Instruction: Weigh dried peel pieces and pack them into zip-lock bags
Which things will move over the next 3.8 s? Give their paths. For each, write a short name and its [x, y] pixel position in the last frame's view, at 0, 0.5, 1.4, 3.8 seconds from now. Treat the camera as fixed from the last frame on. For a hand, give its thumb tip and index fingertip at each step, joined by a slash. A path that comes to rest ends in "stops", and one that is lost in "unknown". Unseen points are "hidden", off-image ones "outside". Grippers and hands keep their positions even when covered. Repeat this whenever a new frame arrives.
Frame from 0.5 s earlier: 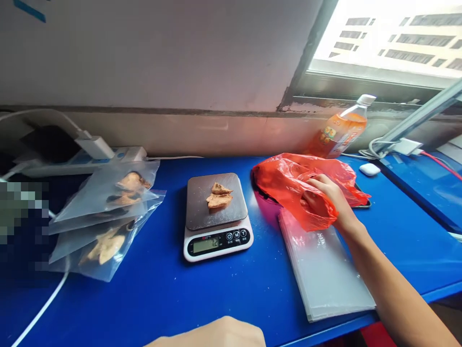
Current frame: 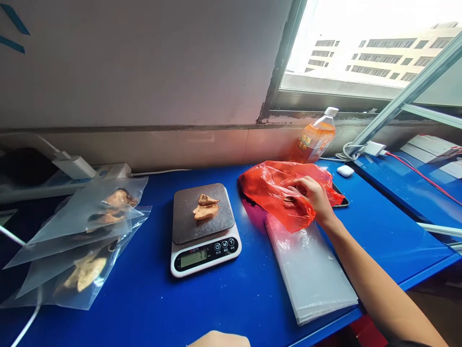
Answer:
red plastic bag of dried peel: [284, 193] [286, 190] [295, 188] [291, 190]
right hand: [290, 188]/[290, 190] [295, 192]/[296, 191] [311, 181]/[309, 177] unknown

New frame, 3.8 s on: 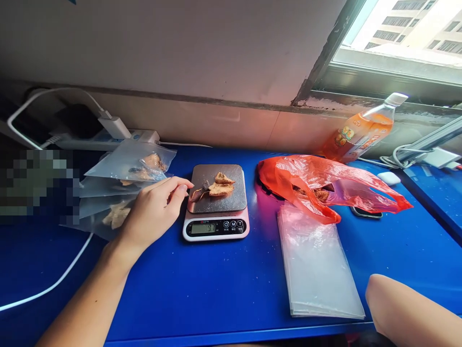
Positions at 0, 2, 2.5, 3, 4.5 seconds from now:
red plastic bag of dried peel: [314, 185] hidden [325, 168] [323, 177] [314, 181]
left hand: [187, 187]/[192, 190] [193, 192]/[197, 196] [328, 224]/[338, 222] [284, 188]/[293, 197] [191, 199]/[201, 200]

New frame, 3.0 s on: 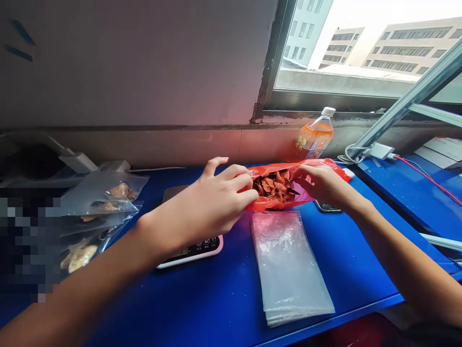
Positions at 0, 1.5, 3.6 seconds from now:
left hand: [240, 200]/[251, 207] [154, 225]/[166, 224] unknown
right hand: [292, 178]/[292, 181] [316, 174]/[319, 171] [280, 177]/[282, 178]

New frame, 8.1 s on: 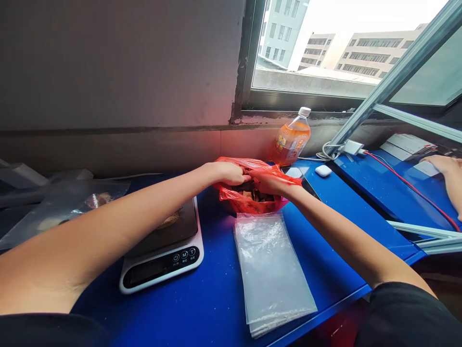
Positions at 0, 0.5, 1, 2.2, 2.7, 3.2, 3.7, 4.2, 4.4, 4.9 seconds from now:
clear zip-lock bag: [272, 270] [272, 270] [272, 270] [272, 270] [272, 270] [264, 289] outside outside outside outside

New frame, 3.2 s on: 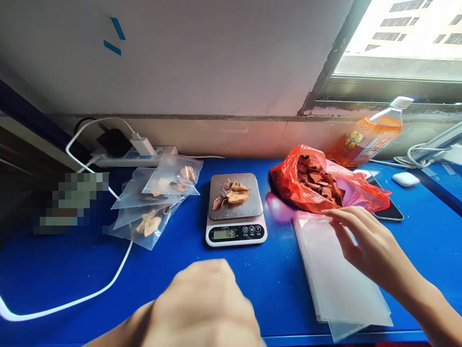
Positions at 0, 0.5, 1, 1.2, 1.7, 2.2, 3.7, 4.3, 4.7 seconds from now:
clear zip-lock bag: [341, 277] [272, 319] [281, 311] [274, 304] [222, 290] [182, 286] [210, 286] [212, 279] [213, 270]
large tan dried peel pieces: [238, 194] [238, 194] [238, 194] [238, 194] [238, 194] [242, 193] [203, 310] [207, 302] [206, 302]
small dark dried peel piece: [218, 202] [218, 202] [218, 202] [218, 202] [218, 202] [218, 202] [224, 198] [220, 217] [208, 273]
right hand: [333, 229]/[322, 219] [272, 292]/[260, 305] unknown

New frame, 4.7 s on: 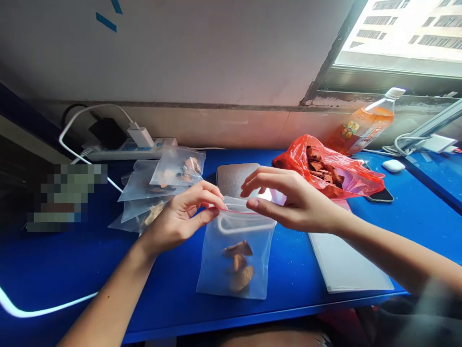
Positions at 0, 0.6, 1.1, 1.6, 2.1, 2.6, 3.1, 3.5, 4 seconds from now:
red plastic bag of dried peel: [325, 170] [325, 170] [325, 170] [325, 170] [325, 170] [326, 173] [319, 169] [319, 164] [311, 166]
clear zip-lock bag: [237, 249] [234, 252] [223, 242] [168, 201] [133, 175] [146, 174] [146, 178] stops
large tan dried peel pieces: [241, 274] [237, 275] [227, 263] [172, 215] [143, 190] [145, 190] [147, 191] stops
small dark dried peel piece: [237, 250] [234, 258] [223, 248] hidden hidden hidden hidden hidden hidden
left hand: [221, 210]/[226, 213] [231, 199]/[216, 183] [215, 193]/[192, 193] unknown
right hand: [245, 210]/[243, 206] [234, 205]/[218, 185] [231, 205]/[219, 185] [299, 198]/[295, 174] [390, 178]/[403, 170] [373, 168]/[369, 160] [306, 182]/[300, 180] [308, 187]/[296, 191] [320, 169]/[312, 164]

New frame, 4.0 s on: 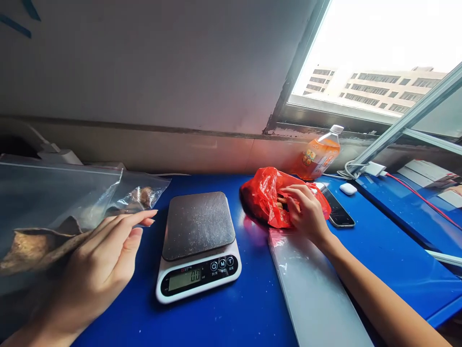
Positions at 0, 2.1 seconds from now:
red plastic bag of dried peel: [278, 198] [286, 205]
left hand: [140, 232]/[160, 216] [171, 312]/[195, 304]
right hand: [288, 200]/[280, 195] [315, 185]/[320, 167]

